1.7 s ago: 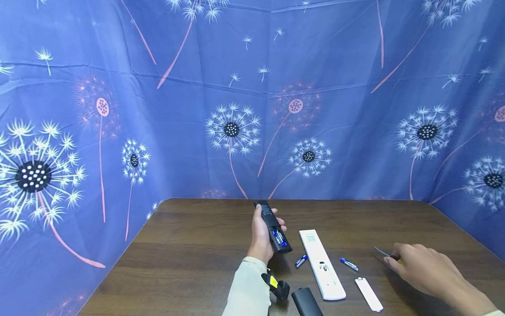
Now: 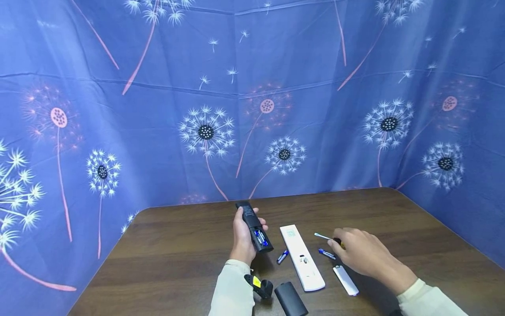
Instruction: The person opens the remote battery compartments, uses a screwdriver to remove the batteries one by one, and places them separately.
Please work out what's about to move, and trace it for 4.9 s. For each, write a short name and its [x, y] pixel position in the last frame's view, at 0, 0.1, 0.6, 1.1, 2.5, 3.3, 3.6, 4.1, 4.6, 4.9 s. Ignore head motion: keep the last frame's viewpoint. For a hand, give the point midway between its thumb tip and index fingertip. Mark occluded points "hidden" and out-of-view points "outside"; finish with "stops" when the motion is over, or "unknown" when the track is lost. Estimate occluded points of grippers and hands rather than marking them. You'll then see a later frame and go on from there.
yellow and black screwdriver: [343, 244] [341, 241] [326, 240] [312, 238] [296, 244] [296, 243] [296, 244] [297, 245] [297, 237] [297, 236]
right hand: [337, 246] [335, 244] [324, 242] [309, 242] [293, 249] [290, 249] [292, 251] [292, 251] [294, 243] [293, 239]

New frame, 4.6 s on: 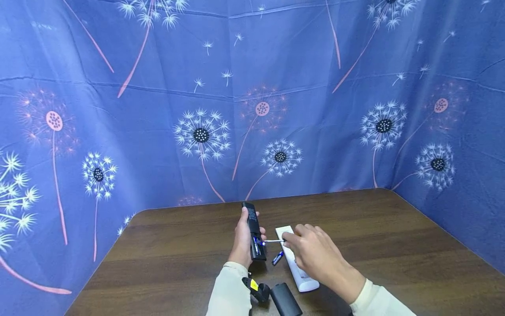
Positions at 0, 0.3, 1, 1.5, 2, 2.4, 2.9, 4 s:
yellow and black screwdriver: [294, 241] [293, 239] [297, 248] [297, 252] [291, 242] [291, 244] [291, 249] [294, 252]
blue and silver battery: [260, 242] [262, 241] [263, 244] [265, 249] [265, 251] [267, 254] [270, 252] [285, 265]
right hand: [290, 246] [289, 242] [296, 252] [294, 255] [286, 246] [286, 248] [286, 253] [289, 257]

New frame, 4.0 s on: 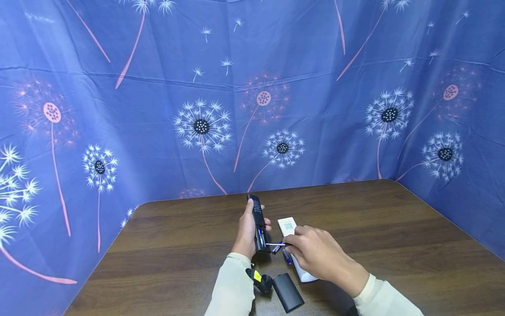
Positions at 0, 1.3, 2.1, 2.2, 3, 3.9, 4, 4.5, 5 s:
yellow and black screwdriver: [295, 245] [292, 236] [288, 231] [288, 231] [287, 227] stops
right hand: [290, 249] [287, 239] [284, 235] [284, 234] [280, 230] stops

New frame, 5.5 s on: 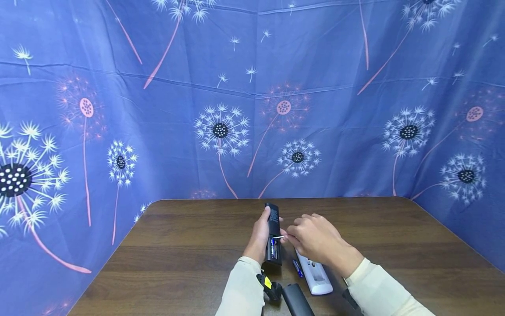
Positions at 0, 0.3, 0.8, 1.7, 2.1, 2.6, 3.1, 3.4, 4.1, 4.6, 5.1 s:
yellow and black screwdriver: [301, 234] [301, 236] [303, 238] [302, 239] [302, 239] [302, 239] [303, 239] [303, 239] [306, 240] [308, 241] [311, 245]
right hand: [294, 241] [294, 243] [297, 246] [298, 246] [297, 243] [299, 245] [298, 243] [298, 242] [300, 241] [302, 242] [306, 247]

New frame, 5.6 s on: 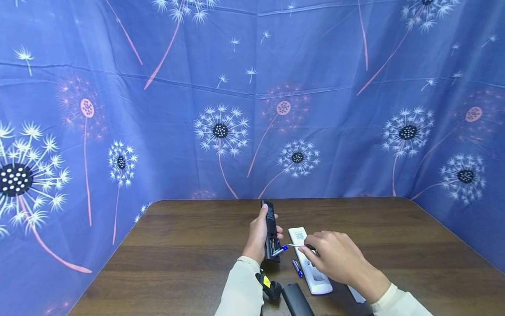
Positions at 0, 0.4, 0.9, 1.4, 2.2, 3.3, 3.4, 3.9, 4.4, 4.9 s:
yellow and black screwdriver: [315, 248] [319, 255] [324, 258] [323, 256] [340, 250] [378, 253] [381, 255] [386, 259] [379, 261] [378, 262]
blue and silver battery: [280, 250] [283, 254] [290, 276] stops
right hand: [309, 252] [313, 259] [317, 262] [314, 260] [332, 253] [373, 250] [376, 251] [387, 254] [388, 256] [384, 255]

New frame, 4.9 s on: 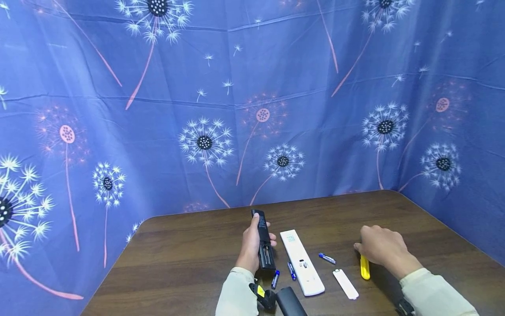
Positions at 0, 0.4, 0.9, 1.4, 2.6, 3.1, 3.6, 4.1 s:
black remote control: [264, 240] [264, 239] [264, 239] [263, 238] [251, 241] [253, 247] [252, 249] [254, 254]
left hand: [267, 221] [267, 221] [267, 220] [264, 220] [249, 226] [253, 229] [255, 232] [255, 236]
right hand: [369, 249] [366, 249] [361, 247] [360, 248] [344, 252] [332, 257] [329, 259] [326, 258]

